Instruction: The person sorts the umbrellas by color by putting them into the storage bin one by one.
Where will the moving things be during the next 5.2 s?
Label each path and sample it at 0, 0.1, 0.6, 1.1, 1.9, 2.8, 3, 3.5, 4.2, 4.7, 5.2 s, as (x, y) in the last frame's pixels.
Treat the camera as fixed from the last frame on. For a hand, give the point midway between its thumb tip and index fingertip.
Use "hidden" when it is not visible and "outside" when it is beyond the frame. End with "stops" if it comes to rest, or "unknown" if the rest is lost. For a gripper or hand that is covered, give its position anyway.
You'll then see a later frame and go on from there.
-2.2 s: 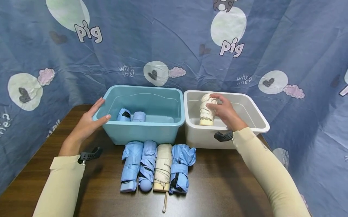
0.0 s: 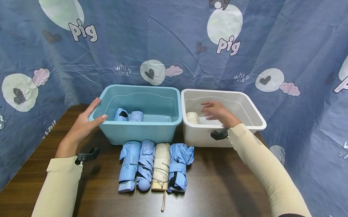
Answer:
right hand: (196, 107) (197, 104) (201, 103) (202, 104) (198, 132) (185, 152) (182, 152) (177, 153) (170, 151) stops

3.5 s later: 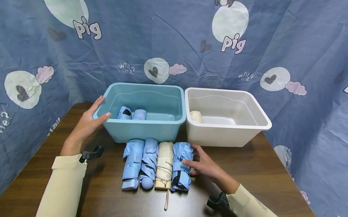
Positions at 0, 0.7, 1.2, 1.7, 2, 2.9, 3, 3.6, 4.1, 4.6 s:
light blue folded umbrella: (182, 166) (181, 166) (181, 166) (182, 166) (184, 166) (189, 168) (189, 168) (189, 165) (187, 148) (185, 123)
right hand: (181, 152) (175, 150) (172, 151) (174, 152) (177, 152) (182, 152) (182, 152) (181, 147) (180, 130) (178, 109)

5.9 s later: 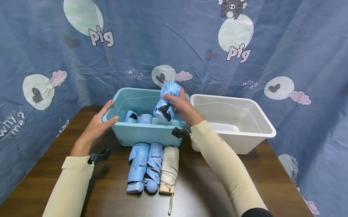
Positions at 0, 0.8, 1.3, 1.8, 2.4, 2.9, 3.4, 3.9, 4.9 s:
light blue folded umbrella: (167, 101) (166, 108) (169, 112) (168, 114) (161, 119) stops
right hand: (165, 93) (163, 99) (164, 105) (162, 109) (161, 109) (160, 108) (162, 101) (171, 122) (175, 156)

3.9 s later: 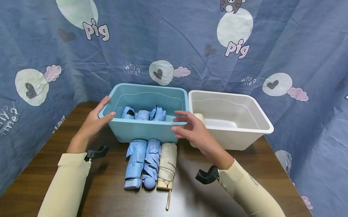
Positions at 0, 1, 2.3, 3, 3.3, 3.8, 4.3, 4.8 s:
cream folded umbrella with wrist strap: (167, 166) (167, 166) (167, 166) (171, 167) (175, 166) (188, 164) (201, 162) (210, 150)
right hand: (168, 120) (172, 152) (159, 154) (165, 157) (171, 156) (184, 153) (198, 149) (209, 135)

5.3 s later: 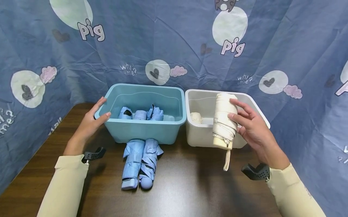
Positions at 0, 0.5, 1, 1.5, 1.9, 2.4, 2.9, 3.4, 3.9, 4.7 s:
cream folded umbrella with wrist strap: (225, 121) (224, 107) (221, 106) (220, 109) (220, 112) (221, 113) (222, 114) (210, 120) stops
right hand: (223, 107) (223, 95) (220, 95) (217, 100) (215, 105) (214, 108) (215, 109) (214, 106) (214, 103) (207, 104)

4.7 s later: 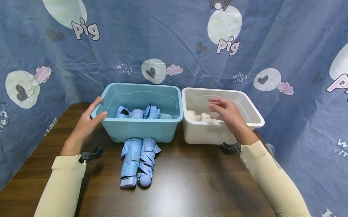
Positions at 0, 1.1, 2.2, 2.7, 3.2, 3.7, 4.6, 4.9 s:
periwinkle folded umbrella with round handle: (147, 162) (147, 162) (147, 162) (147, 161) (146, 162) (151, 161) (161, 164) (164, 166)
right hand: (203, 103) (170, 133) (147, 147) (143, 146) (140, 147) (146, 147) (160, 149) (163, 149)

